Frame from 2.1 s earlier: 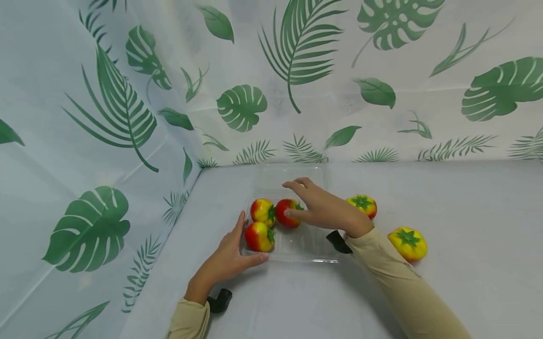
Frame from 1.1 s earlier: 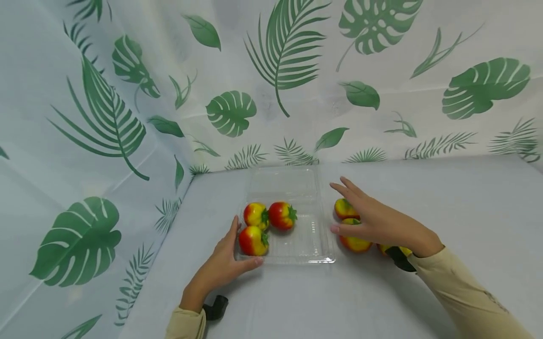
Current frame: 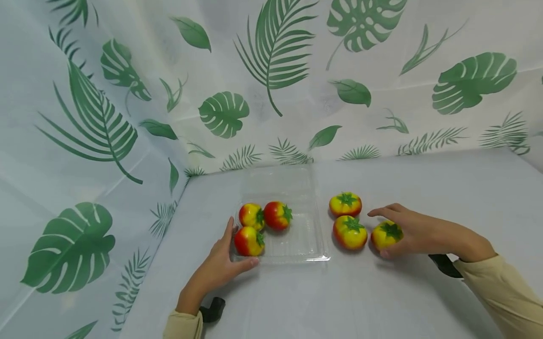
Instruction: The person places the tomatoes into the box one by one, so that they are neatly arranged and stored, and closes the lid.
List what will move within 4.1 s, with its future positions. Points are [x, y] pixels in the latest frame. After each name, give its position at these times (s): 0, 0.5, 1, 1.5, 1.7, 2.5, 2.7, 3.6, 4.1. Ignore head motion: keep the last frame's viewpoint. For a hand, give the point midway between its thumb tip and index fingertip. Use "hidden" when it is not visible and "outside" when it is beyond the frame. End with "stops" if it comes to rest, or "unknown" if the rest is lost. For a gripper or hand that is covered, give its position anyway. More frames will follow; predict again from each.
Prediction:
red and yellow tomato: [387, 236] [387, 237] [388, 237] [390, 228] [390, 224] [355, 210] [337, 208] [282, 224] [277, 236]
right hand: [382, 234] [387, 241] [388, 240] [388, 230] [387, 224] [356, 209] [338, 207] [287, 223] [282, 232]

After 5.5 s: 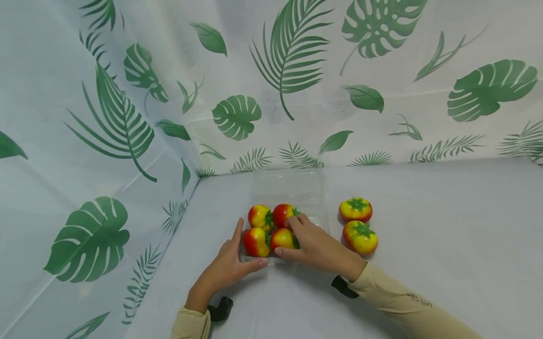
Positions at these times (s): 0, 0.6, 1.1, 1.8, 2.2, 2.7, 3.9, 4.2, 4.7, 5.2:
red and yellow tomato: [356, 211] [356, 211] [356, 211] [356, 211] [356, 211] [358, 208] [360, 190] [351, 189] [328, 195] [312, 212]
right hand: [289, 238] [303, 218] [327, 200] [353, 195] [354, 203] [356, 204] [357, 188] [349, 187] [328, 193] [314, 210]

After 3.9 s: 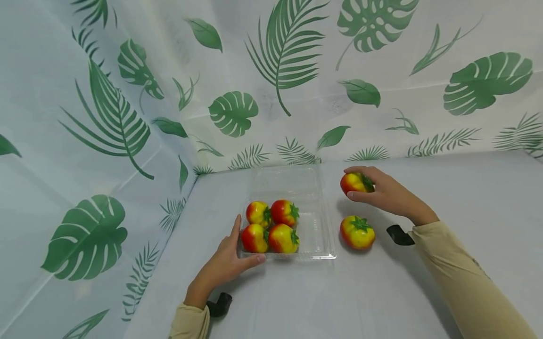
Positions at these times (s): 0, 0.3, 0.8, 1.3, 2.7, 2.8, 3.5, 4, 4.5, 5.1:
red and yellow tomato: [356, 185] [348, 184] [325, 190] [308, 208] stops
right hand: [354, 183] [346, 183] [325, 189] [312, 206] [312, 211] [312, 209] [321, 203] [342, 216] [352, 219] [352, 229]

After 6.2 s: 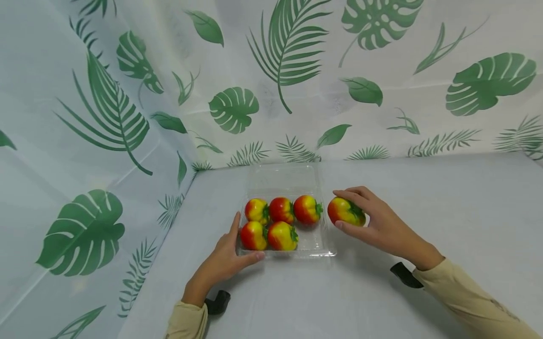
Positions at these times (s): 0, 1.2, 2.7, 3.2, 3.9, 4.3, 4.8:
red and yellow tomato: [345, 214] [310, 225] [309, 235] stops
right hand: [342, 209] [315, 225] [313, 231] [336, 193] [334, 178] [332, 184] [330, 189]

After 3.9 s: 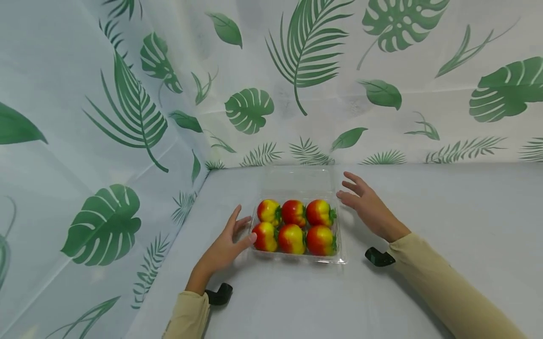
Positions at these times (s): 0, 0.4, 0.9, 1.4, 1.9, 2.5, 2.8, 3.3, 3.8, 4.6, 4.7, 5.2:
clear plastic box with hinged lid: [298, 218] [298, 218] [298, 217] [298, 210] [296, 205] [295, 210] [295, 221] stops
left hand: [257, 218] [254, 201] [262, 194] [261, 192] [264, 192] [264, 197] [264, 200] [261, 202] [262, 205] [257, 238] stops
right hand: [348, 181] [346, 188] [343, 193] [346, 190] [348, 188] [347, 195] [348, 200] stops

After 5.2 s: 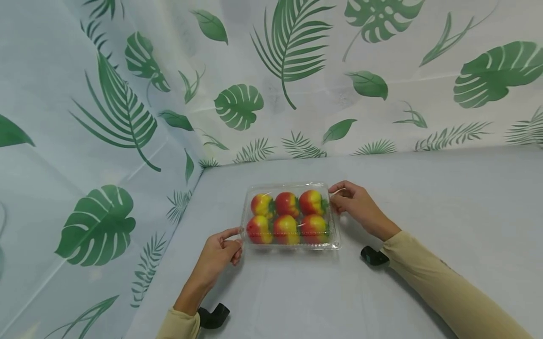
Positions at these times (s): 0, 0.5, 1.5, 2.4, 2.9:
right hand: [339, 195] [341, 206] [341, 230] stops

